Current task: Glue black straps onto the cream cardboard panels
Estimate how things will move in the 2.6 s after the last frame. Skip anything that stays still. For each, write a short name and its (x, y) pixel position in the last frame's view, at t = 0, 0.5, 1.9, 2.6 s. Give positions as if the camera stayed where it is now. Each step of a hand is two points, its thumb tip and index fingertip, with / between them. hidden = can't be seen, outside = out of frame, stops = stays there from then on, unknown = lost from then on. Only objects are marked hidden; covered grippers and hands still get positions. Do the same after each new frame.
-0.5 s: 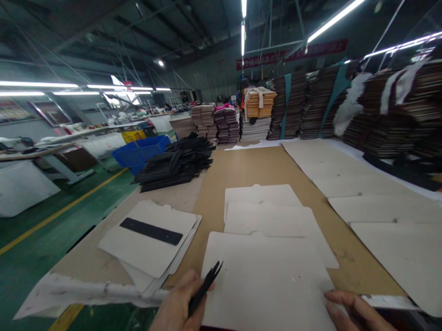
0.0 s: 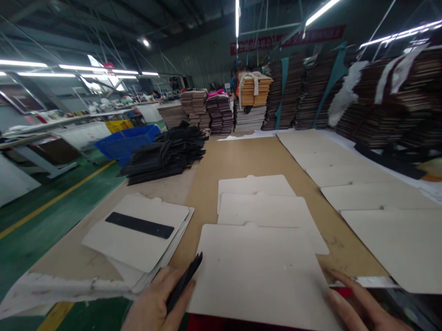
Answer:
bundle of black straps: (213, 286) (232, 290) hidden (192, 254)
black strap: hidden hidden (254, 285) (252, 264)

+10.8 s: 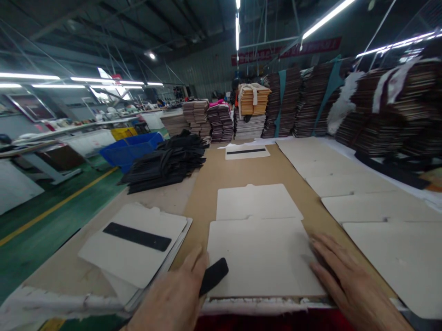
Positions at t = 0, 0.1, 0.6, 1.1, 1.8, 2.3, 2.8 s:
bundle of black straps: (213, 276) (203, 281) (252, 285) (256, 282) (220, 297) (203, 245) (204, 241)
black strap: hidden hidden hidden hidden (277, 291) (257, 251) (255, 248)
left hand: (198, 294)/(210, 257) (214, 292)/(217, 275) (274, 304)/outside (278, 293)/outside (240, 312)/(239, 321) (218, 252)/(212, 255) (220, 248)/(213, 250)
right hand: (318, 269)/(308, 247) (319, 278)/(308, 261) (275, 294)/(260, 267) (277, 290)/(267, 273) (322, 279)/(312, 268) (308, 248)/(306, 250) (306, 245)/(303, 247)

